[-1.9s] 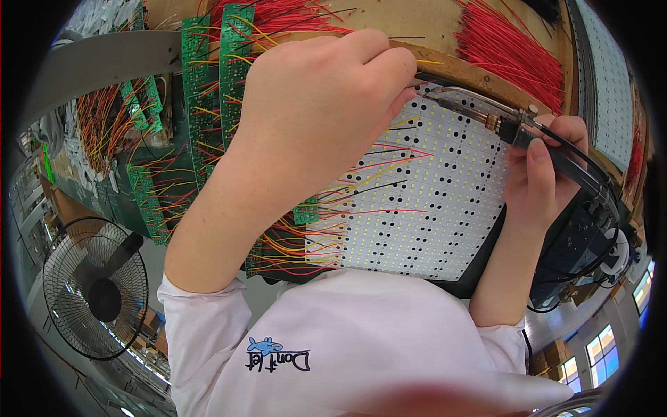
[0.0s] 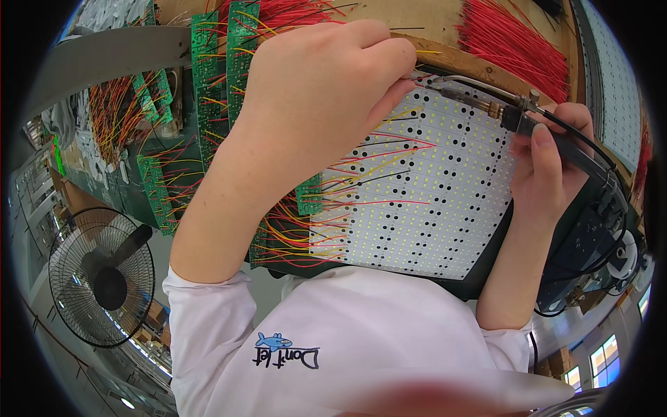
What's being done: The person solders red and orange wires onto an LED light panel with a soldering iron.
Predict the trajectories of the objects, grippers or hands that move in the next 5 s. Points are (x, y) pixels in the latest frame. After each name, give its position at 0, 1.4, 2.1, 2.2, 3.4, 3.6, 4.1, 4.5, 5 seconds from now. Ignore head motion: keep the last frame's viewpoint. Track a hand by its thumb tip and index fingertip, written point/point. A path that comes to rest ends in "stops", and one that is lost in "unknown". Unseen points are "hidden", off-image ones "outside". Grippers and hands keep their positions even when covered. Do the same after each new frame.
soldering iron with solder feed tube: (523, 123) (542, 116) (547, 117) (547, 117) (548, 130) (538, 133) (539, 127) (528, 123) (525, 121)
left hand: (399, 82)/(388, 72) (289, 127)/(270, 131) (298, 70)/(296, 59) (299, 69)/(298, 59) (363, 76)/(375, 70) (370, 75)/(377, 68) (374, 80)/(377, 73) (370, 80)/(377, 72) (376, 80)/(378, 72)
right hand: (535, 126)/(551, 112) (558, 114)/(563, 100) (562, 115)/(567, 104) (561, 115)/(566, 104) (567, 128)/(571, 112) (554, 132)/(567, 116) (551, 121)/(565, 110) (542, 121)/(559, 104) (540, 124)/(557, 104)

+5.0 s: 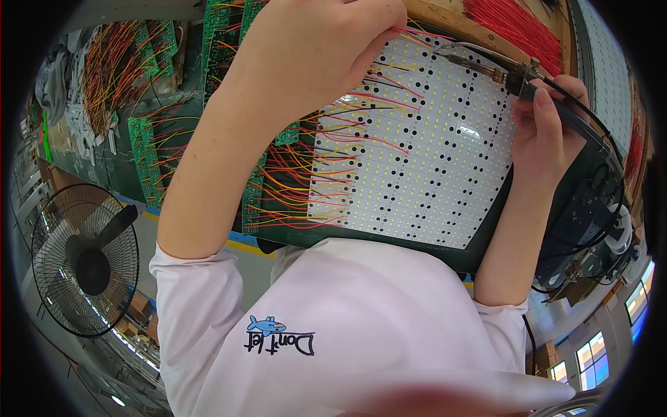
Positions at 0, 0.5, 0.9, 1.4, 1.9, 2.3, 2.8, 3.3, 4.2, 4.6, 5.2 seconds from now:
soldering iron with solder feed tube: (524, 89) (531, 91) (536, 94) (534, 104) (530, 98) (523, 96) (522, 96) (522, 96) (531, 98) (529, 93) (528, 92)
red wire: hidden hidden hidden (414, 61) (414, 58) (416, 59) (416, 61) (415, 62) (393, 54) stops
left hand: (390, 35)/(394, 26) (389, 35)/(394, 27) (393, 38)/(397, 28) (400, 62)/(405, 51) (404, 59)/(400, 45) (402, 60)/(398, 47) (395, 64)/(396, 52) (394, 62)/(399, 52) (312, 73)/(325, 53) (308, 64)/(311, 40) (314, 59)/(310, 40)

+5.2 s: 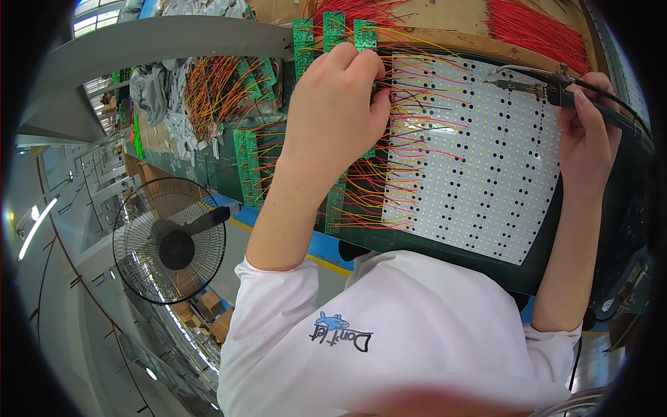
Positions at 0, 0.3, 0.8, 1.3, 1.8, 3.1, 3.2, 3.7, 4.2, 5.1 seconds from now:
soldering iron with solder feed tube: (563, 97) (561, 96) (558, 95) (561, 95) (566, 96) (554, 105) (552, 105) (551, 105) (567, 110) (561, 113)
red wire: hidden hidden hidden hidden hidden (456, 77) (456, 76) (457, 78) (459, 79) (461, 100)
left hand: (381, 90)/(376, 75) (377, 88)/(371, 76) (371, 91)/(368, 81) (377, 83)/(380, 79) (380, 70)/(386, 61) (422, 81)/(438, 69) (422, 81)/(438, 69) (425, 81)/(439, 70) (426, 81)/(440, 70) (438, 100)/(448, 94)
right hand: (578, 92)/(577, 72) (578, 90)/(577, 74) (580, 93)/(576, 73) (580, 95)/(576, 71) (583, 100)/(580, 74) (565, 103)/(575, 89) (564, 103)/(574, 89) (563, 106)/(573, 90) (582, 112)/(588, 91) (576, 116)/(580, 95)

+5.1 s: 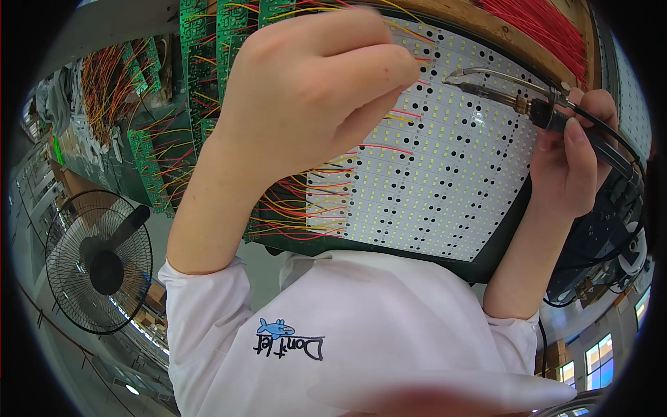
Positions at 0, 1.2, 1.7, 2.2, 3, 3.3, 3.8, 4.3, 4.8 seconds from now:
soldering iron with solder feed tube: (550, 118) (539, 115) (535, 113) (554, 113) (548, 97) (550, 96) (553, 94) (553, 97) (555, 99)
left hand: (385, 78)/(405, 73) (404, 74)/(412, 66) (409, 77)/(415, 69) (403, 70)/(413, 60) (294, 103)/(295, 91) (262, 80)/(248, 70) (258, 53)/(246, 51) (288, 84)/(295, 70) (286, 82)/(283, 81)
right hand: (570, 128)/(579, 105) (562, 129)/(571, 106) (557, 123)/(566, 103) (581, 127)/(585, 96) (570, 101)/(572, 74) (572, 100)/(574, 74) (575, 99)/(574, 72) (576, 105)/(574, 76) (576, 104)/(574, 76)

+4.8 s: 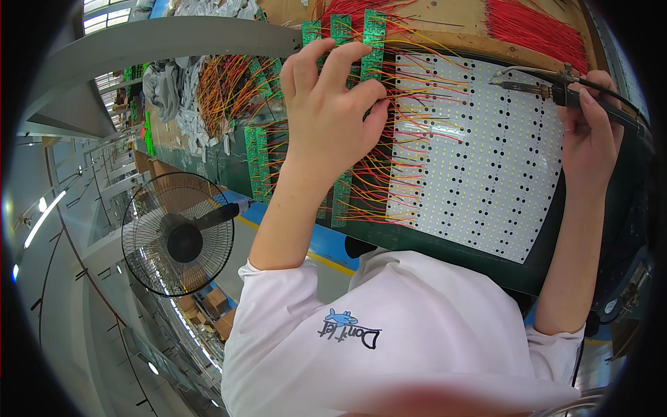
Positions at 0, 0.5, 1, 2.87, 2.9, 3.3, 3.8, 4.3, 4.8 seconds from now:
soldering iron with solder feed tube: (568, 97) (569, 96) (573, 95) (551, 113) (550, 112) (551, 115) (568, 119) (565, 122) (560, 119)
red wire: hidden hidden (410, 93) (457, 77) (455, 78) (457, 80) (469, 100) (464, 113) (463, 109)
orange wire: hidden hidden (402, 88) (460, 94) (458, 94) (459, 93) (463, 94) stops
left hand: (377, 102)/(375, 100) (364, 95)/(362, 88) (372, 95)/(372, 84) (444, 83)/(441, 74) (443, 83)/(440, 74) (444, 83)/(441, 74) (454, 95)/(456, 87) (445, 115)/(449, 110) (451, 110)/(457, 102)
right hand: (583, 95)/(578, 72) (585, 95)/(579, 71) (589, 94)/(581, 71) (564, 115)/(576, 96) (562, 115)/(574, 96) (562, 115)/(572, 96) (583, 127)/(588, 103) (581, 132)/(585, 104) (576, 128)/(580, 96)

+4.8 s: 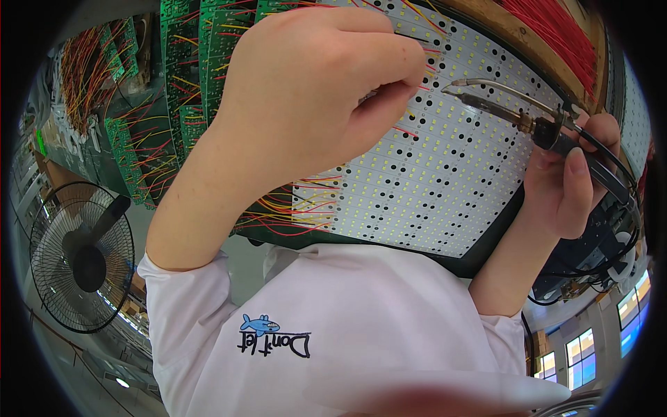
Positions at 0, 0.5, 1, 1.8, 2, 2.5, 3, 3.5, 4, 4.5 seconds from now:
soldering iron with solder feed tube: (553, 138) (541, 135) (567, 140) (560, 97) (557, 94) (555, 92) (554, 90) (585, 133) (547, 130) (542, 139)
orange wire: hidden hidden hidden (340, 89) (355, 86) (375, 92) (396, 102) (397, 68) (419, 83) (421, 87)
left hand: (402, 85)/(417, 79) (402, 85)/(418, 82) (392, 83)/(406, 79) (284, 103)/(284, 94) (305, 105)/(304, 93) (363, 107)/(367, 83) (379, 98)/(385, 85) (388, 85)/(378, 66) (396, 82)/(390, 63) (402, 97)/(395, 80)
right hand: (573, 161)/(588, 126) (560, 158)/(574, 136) (584, 149)/(590, 128) (582, 106)/(580, 83) (580, 103)/(578, 84) (581, 102)/(578, 81) (581, 101)/(578, 78) (604, 141)/(612, 123) (562, 133)/(576, 114) (557, 143)/(575, 120)

